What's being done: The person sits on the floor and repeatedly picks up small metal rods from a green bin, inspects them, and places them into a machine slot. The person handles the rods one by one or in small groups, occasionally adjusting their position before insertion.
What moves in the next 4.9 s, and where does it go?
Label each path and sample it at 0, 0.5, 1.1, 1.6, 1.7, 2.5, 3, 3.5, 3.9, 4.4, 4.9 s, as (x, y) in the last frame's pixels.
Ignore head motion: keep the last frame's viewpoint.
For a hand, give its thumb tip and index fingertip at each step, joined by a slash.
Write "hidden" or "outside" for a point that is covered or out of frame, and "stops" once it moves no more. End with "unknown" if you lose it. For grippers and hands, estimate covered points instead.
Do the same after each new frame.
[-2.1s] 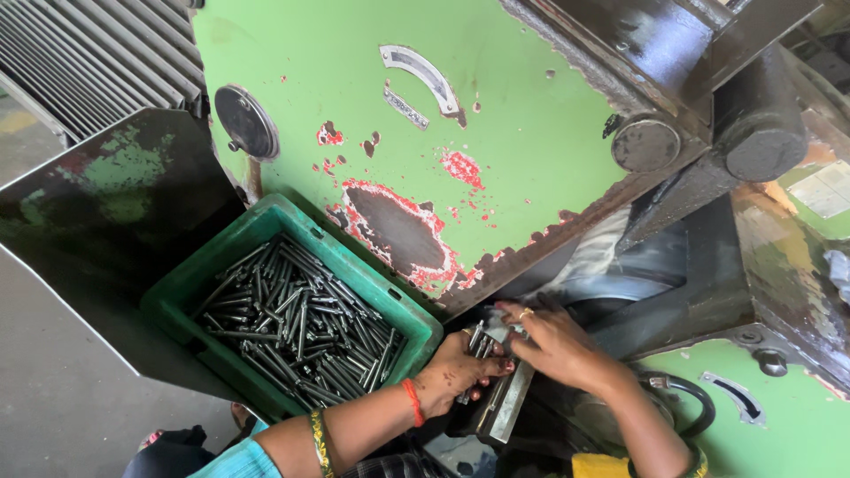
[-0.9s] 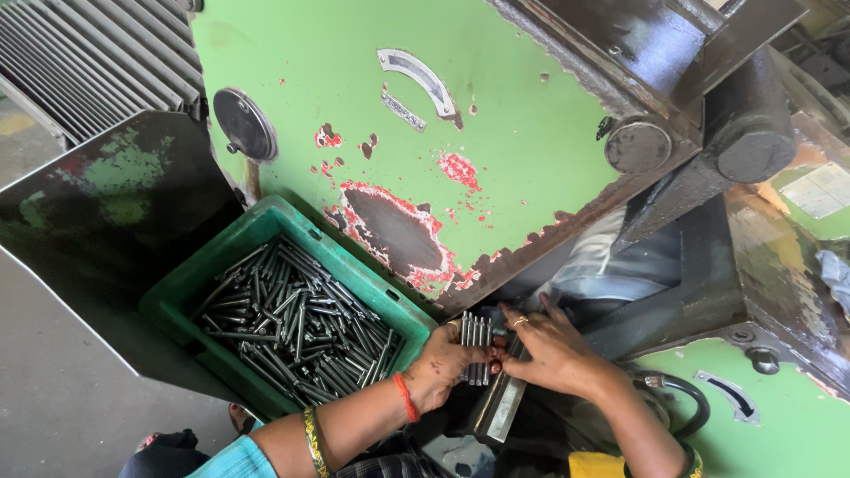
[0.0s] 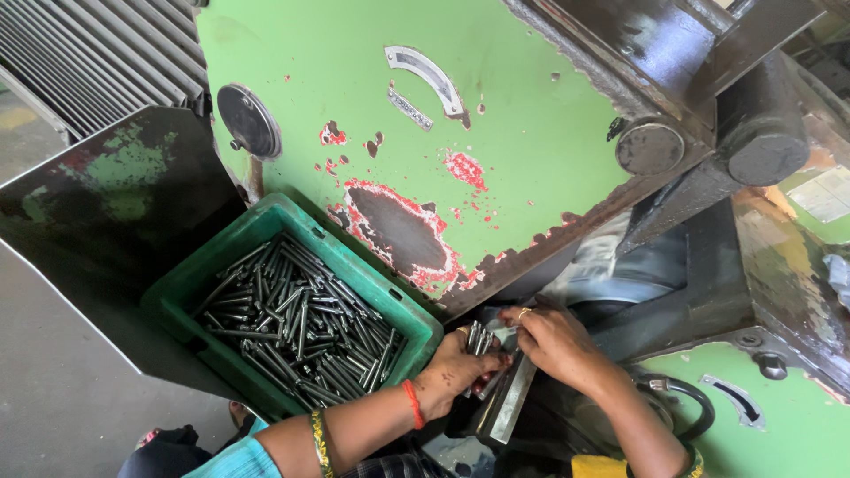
bunch of small steel rods: (479, 351) (480, 346) (470, 345) (476, 356) (477, 357) (468, 328) (451, 310) (453, 314) (460, 300) (466, 309) (472, 319)
left hand: (508, 360)/(494, 348) (501, 356)/(494, 343) (476, 352)/(485, 325) (490, 356)/(489, 342) (491, 361)/(490, 344) (494, 342)/(483, 323) (462, 312)/(463, 296) (463, 312)/(461, 292) (466, 310)/(470, 297) (475, 323)/(470, 314) (497, 344)/(476, 329)
right hand: (520, 334)/(504, 314) (489, 399)/(500, 299) (506, 367)/(508, 306) (513, 350)/(500, 314) (512, 347)/(498, 312) (497, 341)/(493, 285) (478, 358)/(485, 290) (488, 344)/(482, 299) (493, 334)/(485, 312) (493, 317)/(488, 307) (503, 314)/(490, 297)

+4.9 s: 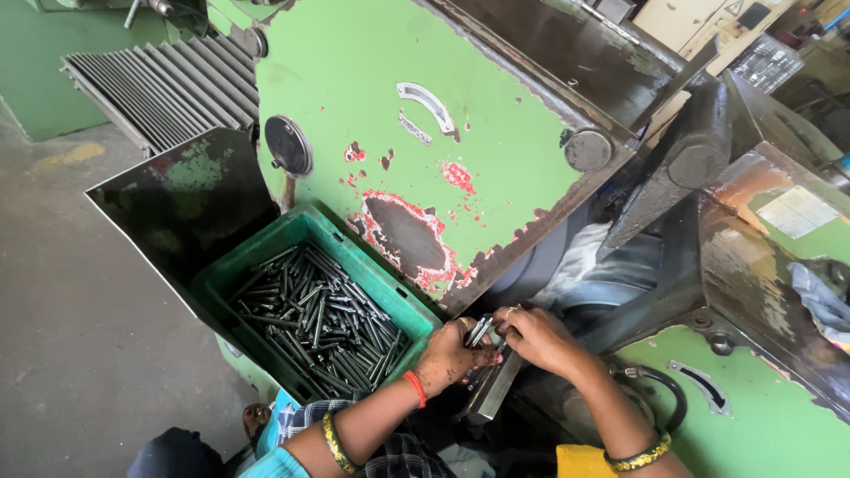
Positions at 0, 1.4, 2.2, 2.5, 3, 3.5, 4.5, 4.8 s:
left hand: (501, 361)/(481, 346) (482, 333)/(489, 339) (493, 361)/(494, 346) (499, 365)/(496, 355) (490, 351)/(493, 339) (484, 330)/(493, 333) (497, 352)/(501, 345) (498, 360)/(502, 347)
right hand: (509, 335)/(497, 319) (500, 354)/(497, 332) (508, 330)/(498, 316) (508, 325)/(496, 312) (488, 380)/(493, 306) (497, 358)/(502, 308) (512, 329)/(499, 308) (513, 328)/(500, 308)

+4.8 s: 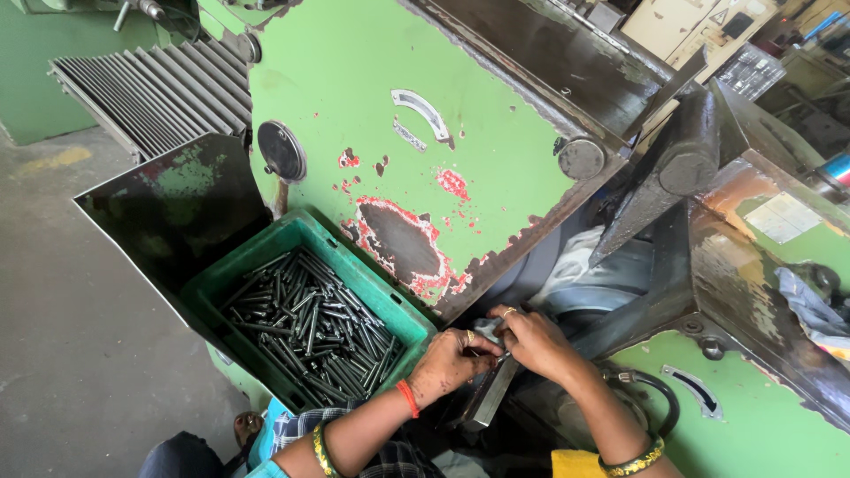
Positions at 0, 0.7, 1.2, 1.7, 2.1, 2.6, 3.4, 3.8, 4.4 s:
left hand: (492, 365)/(496, 352) (479, 340)/(478, 331) (484, 339)/(480, 327) (485, 336)/(481, 324) (485, 335)/(482, 323) (486, 333)/(485, 319) (439, 343)/(435, 321) (430, 338)/(428, 327) (318, 295)/(315, 281)
right hand: (507, 332)/(494, 313) (478, 390)/(486, 310) (489, 369)/(492, 330) (499, 354)/(502, 340) (501, 340)/(497, 326) (513, 334)/(504, 318) (494, 303)/(492, 292) (489, 305)/(488, 291) (475, 303)/(475, 291)

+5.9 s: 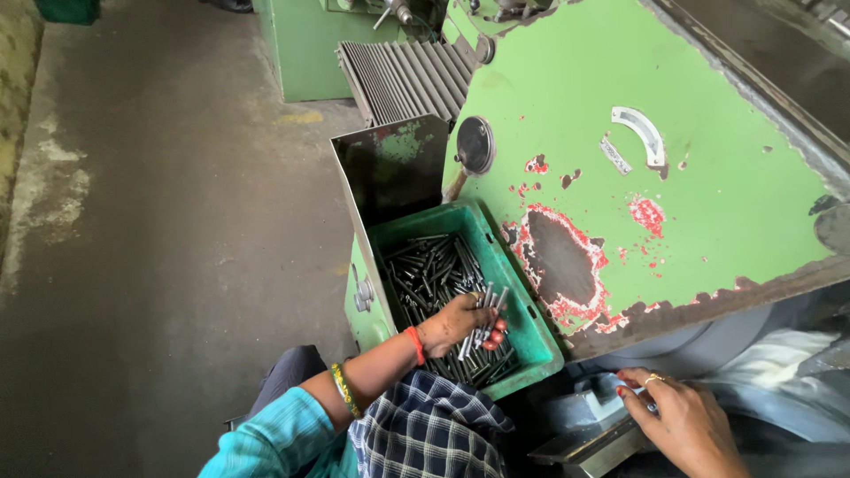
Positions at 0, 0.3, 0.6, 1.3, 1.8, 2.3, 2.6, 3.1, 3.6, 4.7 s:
bunch of small steel rods: (483, 323) (494, 343) (509, 352) (529, 378) (510, 380) (534, 407) (536, 412) (516, 381) (492, 370) (485, 375)
left hand: (496, 308)/(502, 312) (501, 323)/(510, 326) (520, 356)/(528, 347) (543, 375)/(559, 367) (521, 364)/(539, 361) (547, 398)/(550, 384) (547, 407)/(543, 389) (526, 386)/(527, 370) (507, 361)/(488, 348) (479, 346)/(502, 362)
right hand: (621, 392)/(624, 370) (625, 392)/(628, 374) (641, 381)/(640, 360) (556, 354)/(544, 342) (519, 412)/(512, 389) (508, 334)/(503, 329) (471, 341)/(475, 337) (498, 329)/(503, 320) (524, 344)/(518, 346) (497, 343)/(504, 354)

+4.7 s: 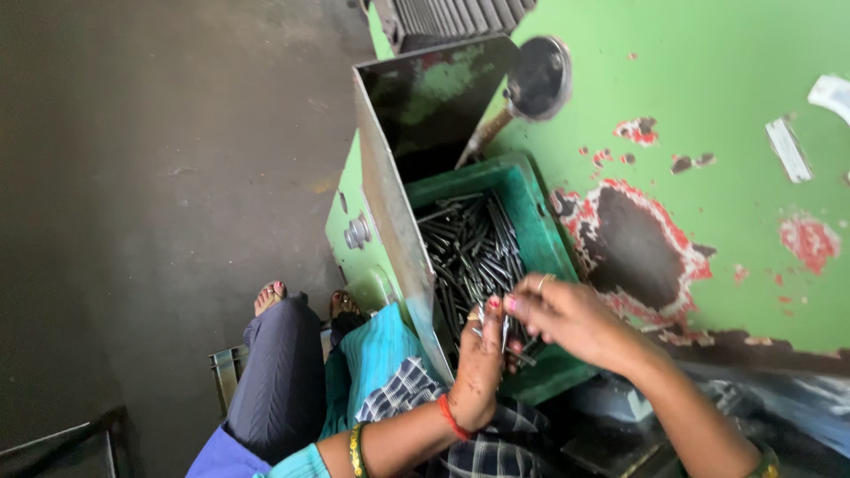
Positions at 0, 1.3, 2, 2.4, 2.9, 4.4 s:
bunch of small steel rods: (495, 332) (565, 411) (525, 357) (504, 343) (505, 340) (504, 336)
small handful of steel rods: hidden hidden (523, 307) (556, 324) (547, 341) (569, 333)
left hand: (493, 303)/(513, 318) (590, 420)/(579, 402) (545, 362)/(544, 355) (523, 334)/(520, 334) (531, 335)/(523, 326) (529, 328)/(523, 322)
right hand: (515, 304)/(518, 312) (477, 353)/(504, 337) (524, 316)/(510, 316) (558, 321)/(535, 312) (537, 343)/(517, 323) (567, 337)/(552, 323)

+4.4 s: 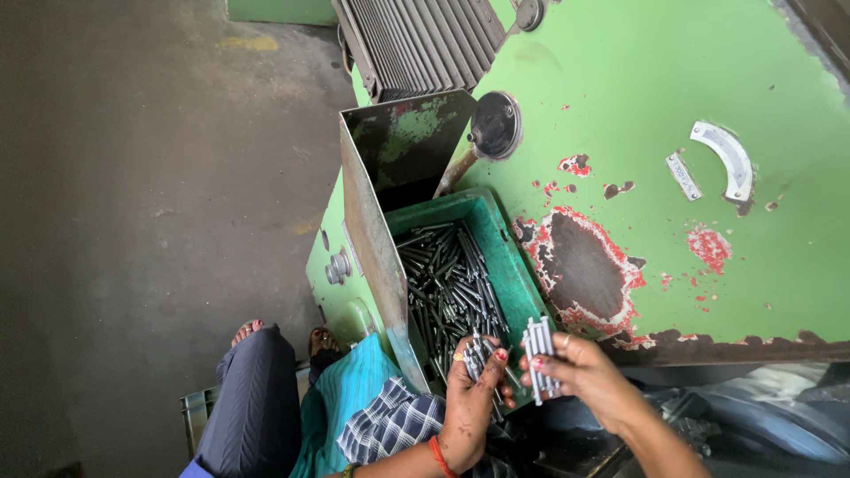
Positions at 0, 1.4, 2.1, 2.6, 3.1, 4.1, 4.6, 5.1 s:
bunch of small steel rods: (479, 362) (492, 382) (486, 379) (494, 392) (492, 402) (490, 390) (493, 408) (497, 381)
left hand: (503, 354)/(497, 349) (493, 344)/(508, 351) (503, 361)/(504, 360) (515, 384)/(508, 374) (514, 392)/(506, 385) (508, 382)/(505, 372) (514, 378)/(506, 354) (517, 358)/(516, 344)
right hand: (539, 362)/(524, 350) (538, 381)/(522, 364) (474, 297)/(472, 288) (484, 306)/(483, 297) (441, 262)/(444, 249) (422, 279)/(435, 260) (426, 283)/(432, 277) (436, 266)/(434, 253)

